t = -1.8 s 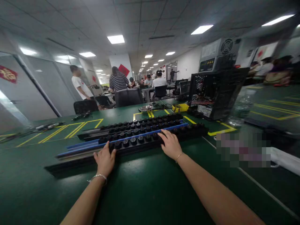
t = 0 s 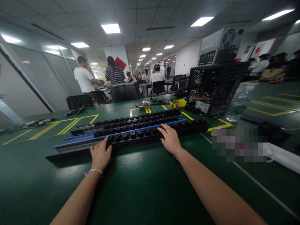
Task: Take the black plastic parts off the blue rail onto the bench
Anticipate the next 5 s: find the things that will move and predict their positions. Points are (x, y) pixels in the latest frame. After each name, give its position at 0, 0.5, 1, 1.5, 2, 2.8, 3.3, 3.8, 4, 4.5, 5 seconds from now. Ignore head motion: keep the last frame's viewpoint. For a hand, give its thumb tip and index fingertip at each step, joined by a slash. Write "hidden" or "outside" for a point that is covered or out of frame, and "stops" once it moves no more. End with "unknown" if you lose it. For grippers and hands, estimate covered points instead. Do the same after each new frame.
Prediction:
black plastic socket clip: (111, 140) (110, 140) (110, 140) (111, 140) (112, 140) (110, 140) (109, 140) (108, 140) (107, 140) (107, 140) (104, 141)

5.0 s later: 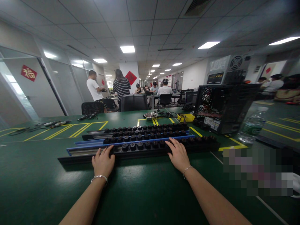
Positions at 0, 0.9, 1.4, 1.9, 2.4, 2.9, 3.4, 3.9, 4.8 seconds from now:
long black rail with socket clips: (148, 150) (148, 150) (148, 150) (148, 150) (148, 150) (150, 149) (156, 148) stops

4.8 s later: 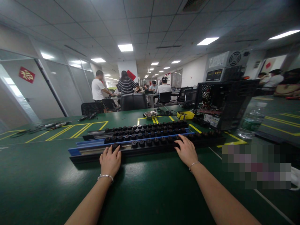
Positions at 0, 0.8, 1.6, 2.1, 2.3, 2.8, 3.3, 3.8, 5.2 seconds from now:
black plastic socket clip: (115, 148) (112, 147) (110, 147) (110, 148) (110, 148) (107, 148) (103, 148) (100, 149) (94, 150)

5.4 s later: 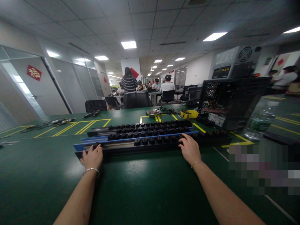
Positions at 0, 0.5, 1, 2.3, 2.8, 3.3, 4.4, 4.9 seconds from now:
black plastic socket clip: (96, 146) (95, 146) (96, 146) (94, 146) (91, 146) hidden (88, 147) (88, 147)
right hand: (181, 144)/(179, 143) (181, 144)/(179, 143) (182, 144)/(181, 143) (186, 144)/(184, 142) (186, 143)/(184, 142) (186, 144)/(184, 142) (187, 146)/(186, 143) (181, 145)/(185, 143)

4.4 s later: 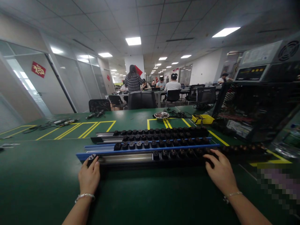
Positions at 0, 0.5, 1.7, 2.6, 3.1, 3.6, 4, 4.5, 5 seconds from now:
black plastic socket clip: (92, 159) (92, 159) (88, 159) (83, 162) (77, 165) (69, 175) (60, 187) stops
left hand: (96, 161)/(97, 157) (97, 159)/(98, 155) (92, 159)/(94, 155) (87, 160)/(89, 157) (83, 161)/(85, 157) unknown
right hand: (207, 161)/(205, 157) (199, 160)/(203, 157) stops

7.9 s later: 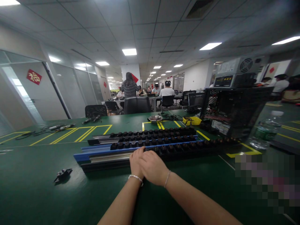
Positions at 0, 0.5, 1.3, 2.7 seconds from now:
left hand: (146, 154)/(145, 148) (142, 153)/(142, 148) (141, 153)/(140, 148) (137, 154)/(135, 149)
right hand: (145, 162)/(142, 159) (165, 158)/(163, 147) (165, 158)/(163, 147) (166, 156)/(165, 147)

